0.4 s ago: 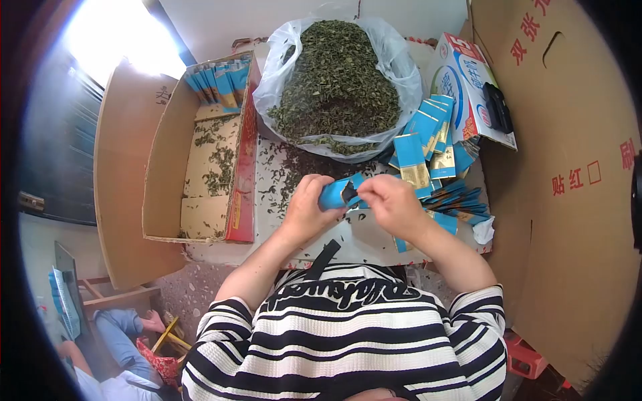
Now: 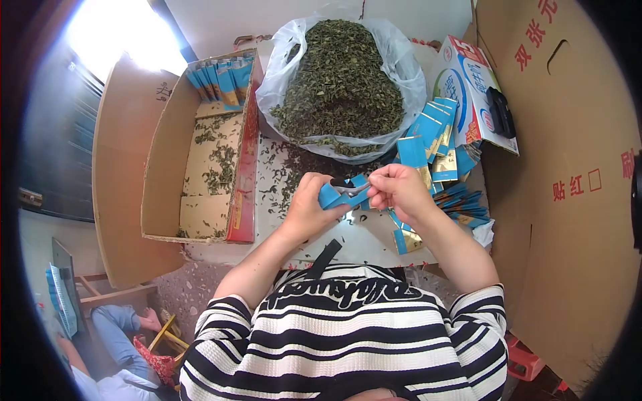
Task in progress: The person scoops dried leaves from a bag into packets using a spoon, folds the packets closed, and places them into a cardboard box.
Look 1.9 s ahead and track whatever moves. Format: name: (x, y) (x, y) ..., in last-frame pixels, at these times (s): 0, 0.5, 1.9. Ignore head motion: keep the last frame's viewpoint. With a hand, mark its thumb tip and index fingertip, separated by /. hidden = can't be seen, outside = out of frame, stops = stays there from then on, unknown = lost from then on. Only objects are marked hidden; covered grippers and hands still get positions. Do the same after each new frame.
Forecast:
metal spoon: (356, 188) (341, 139) (359, 124)
open blue and gold packet: (334, 194) (317, 193) (317, 178)
left hand: (345, 208)/(331, 178) (337, 213)/(317, 183) (334, 194)/(314, 167)
right hand: (372, 175)/(370, 178) (373, 130)/(372, 131) (373, 127)/(371, 124)

